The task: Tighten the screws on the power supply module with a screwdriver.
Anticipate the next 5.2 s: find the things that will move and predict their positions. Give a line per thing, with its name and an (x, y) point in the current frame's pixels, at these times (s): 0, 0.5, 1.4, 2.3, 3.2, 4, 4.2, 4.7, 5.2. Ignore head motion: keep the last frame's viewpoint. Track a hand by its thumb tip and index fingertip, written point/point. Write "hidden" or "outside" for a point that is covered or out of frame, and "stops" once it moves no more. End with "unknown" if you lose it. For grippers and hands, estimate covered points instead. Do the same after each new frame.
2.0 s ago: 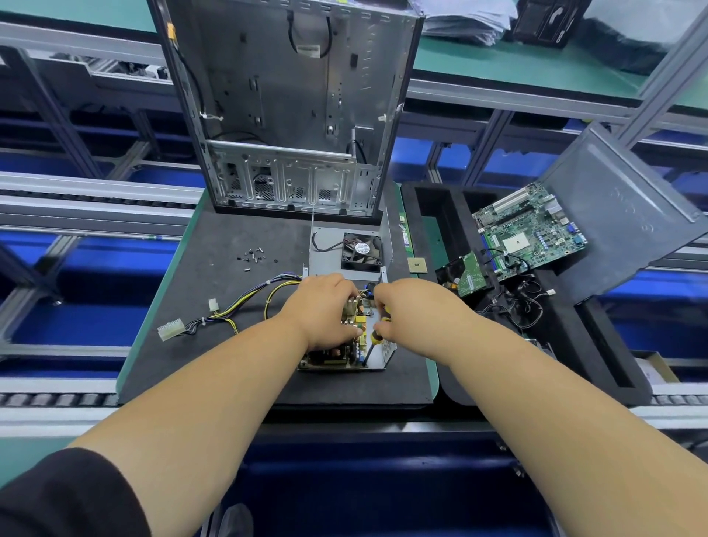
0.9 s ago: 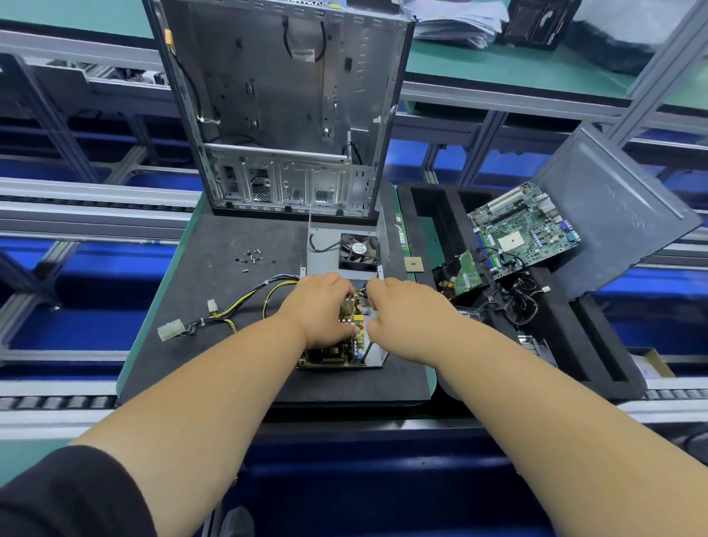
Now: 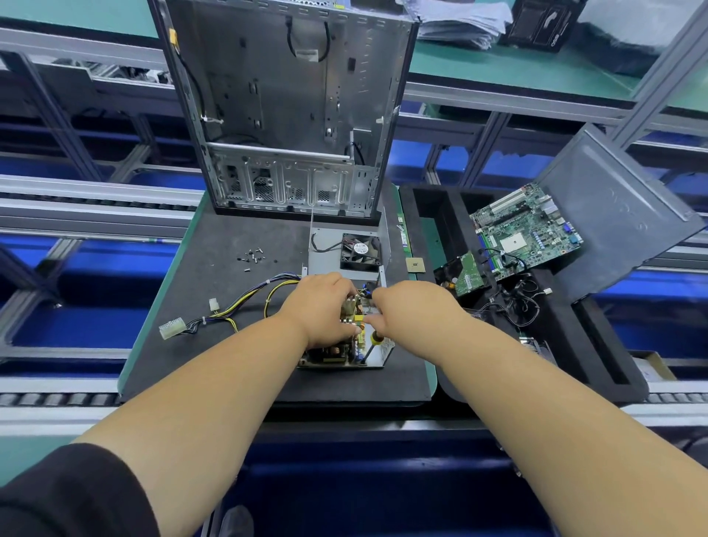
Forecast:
yellow and black screwdriver: (377, 337) (376, 333) (379, 336) (374, 340) (376, 334) (390, 275) (373, 247) (322, 206) (335, 201)
left hand: (360, 326)/(354, 290) (360, 327)/(354, 291) (360, 328)/(354, 291) (359, 327)/(353, 292) (361, 326)/(354, 292) (319, 267)/(325, 256) (278, 268)/(286, 262) (259, 252)/(265, 247) (273, 257)/(275, 254)
right hand: (367, 309)/(382, 306) (375, 316)/(379, 305) (368, 310)/(384, 304) (374, 314)/(380, 304) (369, 319)/(377, 305) (401, 261)/(406, 263) (390, 241)/(384, 241) (338, 203)/(332, 201) (347, 200)/(343, 196)

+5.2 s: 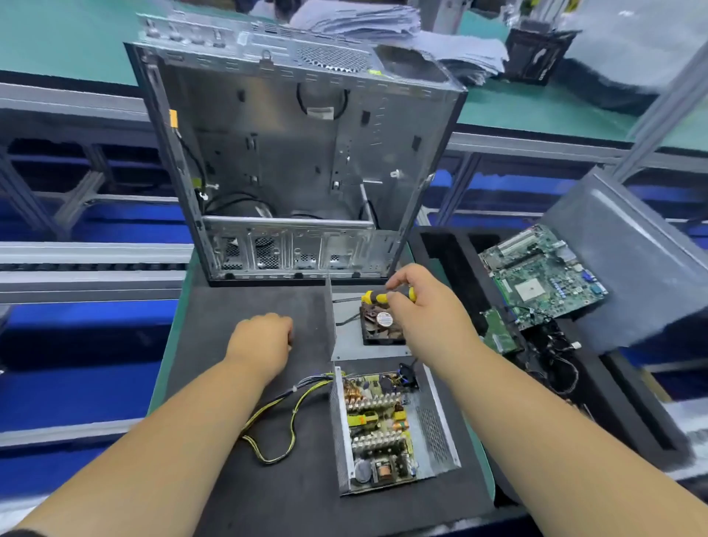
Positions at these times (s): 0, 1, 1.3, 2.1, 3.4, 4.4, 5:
yellow and black screwdriver: (378, 298) (359, 294) (361, 292) (562, 385) (413, 506) (376, 503) (370, 496)
small screw: hidden (305, 300) (304, 297) (457, 380) hidden hidden hidden
left hand: (286, 340)/(288, 334) (301, 301)/(303, 298) (299, 297)/(302, 294) (445, 377)/(461, 383) (343, 513)/(337, 478) (348, 489)/(334, 482) (348, 488)/(334, 480)
right hand: (393, 295)/(389, 293) (382, 292)/(371, 289) (384, 289)/(371, 286) (591, 373)/(589, 383) (413, 495)/(418, 488) (374, 492)/(380, 473) (364, 449)/(398, 461)

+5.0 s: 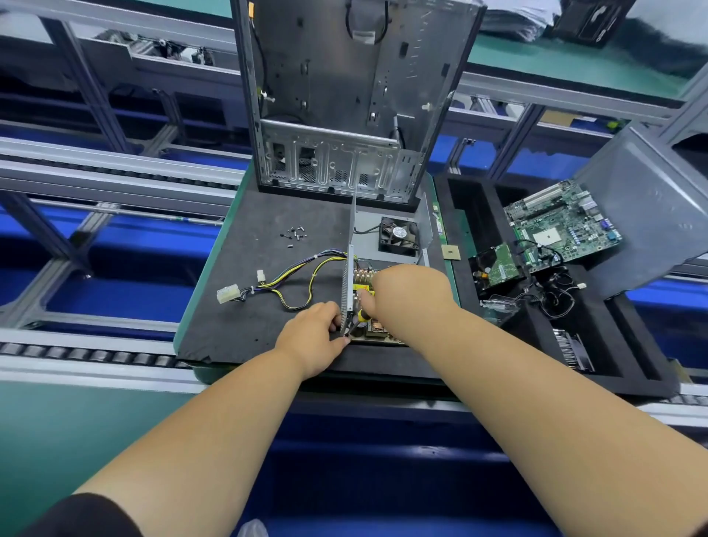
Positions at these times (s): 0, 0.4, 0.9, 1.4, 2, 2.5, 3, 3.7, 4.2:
right hand: (361, 283)/(386, 296) (350, 293)/(367, 281) (361, 295)/(368, 284) (349, 272)/(386, 297) (352, 280)/(385, 292) (367, 294)/(375, 286) (361, 283)/(378, 283) (356, 281)/(380, 288) (356, 289)/(374, 282)

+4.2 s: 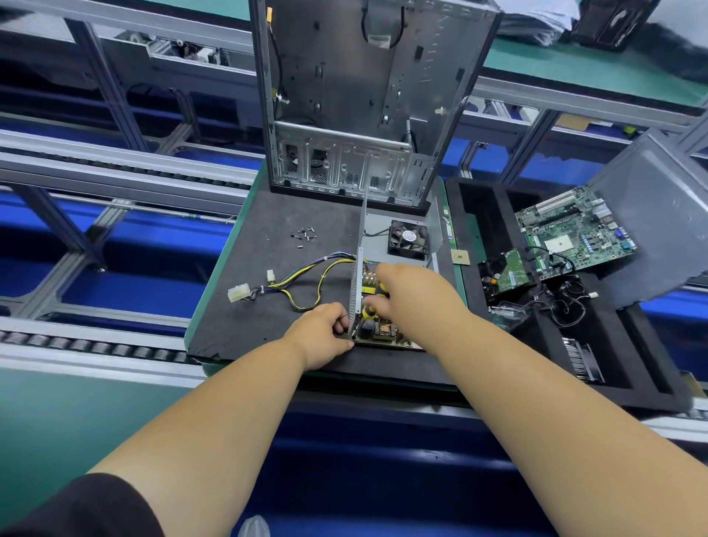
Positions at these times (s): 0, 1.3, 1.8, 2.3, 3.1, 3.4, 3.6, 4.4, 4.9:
yellow and black screwdriver: (366, 313) (365, 316) (367, 316) (364, 316) (367, 314) (402, 297) (439, 267) (379, 184) (384, 183)
left hand: (351, 344)/(346, 329) (349, 345)/(346, 329) (349, 344)/(346, 328) (349, 344)/(347, 329) (348, 345)/(347, 329) (334, 329)/(341, 320) (338, 306)/(345, 300) (289, 226)/(296, 222) (286, 238)/(294, 234)
right hand: (364, 292)/(383, 286) (364, 297)/(373, 293) (366, 288)/(385, 290) (360, 296)/(377, 288) (367, 296)/(381, 293) (397, 287)/(408, 284) (438, 264)/(441, 263) (386, 183)/(387, 181) (388, 180)/(389, 178)

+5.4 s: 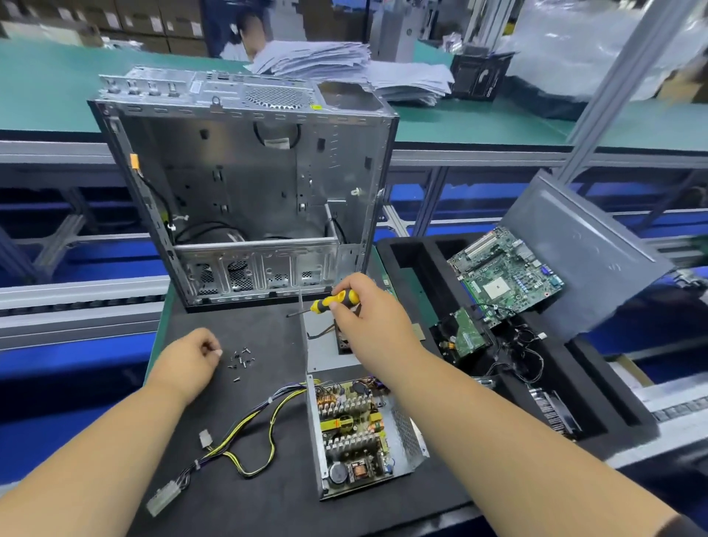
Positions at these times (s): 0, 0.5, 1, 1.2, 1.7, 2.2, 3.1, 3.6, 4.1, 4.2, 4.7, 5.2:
yellow and black screwdriver: (327, 303) (390, 292) (535, 326) (554, 343) (540, 362) (512, 348) (423, 328) (418, 339) (408, 342) (406, 341) (398, 353) (394, 358)
small screw: hidden (304, 304) (419, 331) (437, 344) (420, 372) (406, 366) (366, 349) hidden hidden hidden hidden hidden
left hand: (214, 353)/(214, 355) (301, 313)/(307, 309) (415, 332)/(422, 332) (435, 347)/(438, 345) (420, 374)/(422, 370) (406, 374)/(409, 365) (363, 348)/(365, 342) (384, 381)/(375, 372) (380, 374)/(372, 363) (379, 374)/(375, 364) (382, 377)/(378, 371) (381, 379)/(380, 373)
right hand: (333, 299)/(334, 298) (400, 287)/(402, 291) (549, 319)/(551, 323) (570, 331)/(571, 337) (554, 348)/(554, 355) (524, 336)/(530, 336) (432, 318)/(435, 317) (418, 335)/(424, 331) (407, 341)/(415, 336) (403, 342)/(412, 335) (395, 351)/(402, 344) (392, 355)/(397, 348)

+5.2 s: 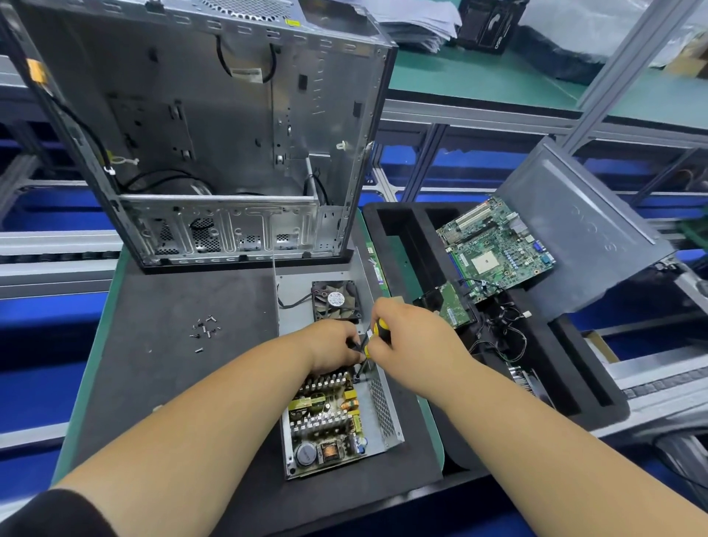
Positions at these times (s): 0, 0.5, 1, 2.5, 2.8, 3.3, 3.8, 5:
yellow and black screwdriver: (374, 337) (372, 336) (371, 340) (422, 249) (441, 256) (463, 261) (451, 260) (430, 266)
small screw: hidden hidden hidden (349, 282) (363, 286) (371, 285) (356, 286) (334, 284)
left hand: (359, 355)/(358, 349) (360, 356)/(359, 350) (359, 356)/(359, 350) (349, 278)/(358, 281) (359, 286)/(366, 284) (364, 292)/(374, 287) (348, 293)/(361, 290) (323, 278)/(331, 279)
right hand: (372, 334)/(378, 326) (371, 333)/(376, 323) (370, 338)/(375, 330) (432, 243)/(440, 241) (450, 247)/(457, 248) (475, 251)/(484, 254) (466, 251)/(471, 250) (446, 260)/(454, 259)

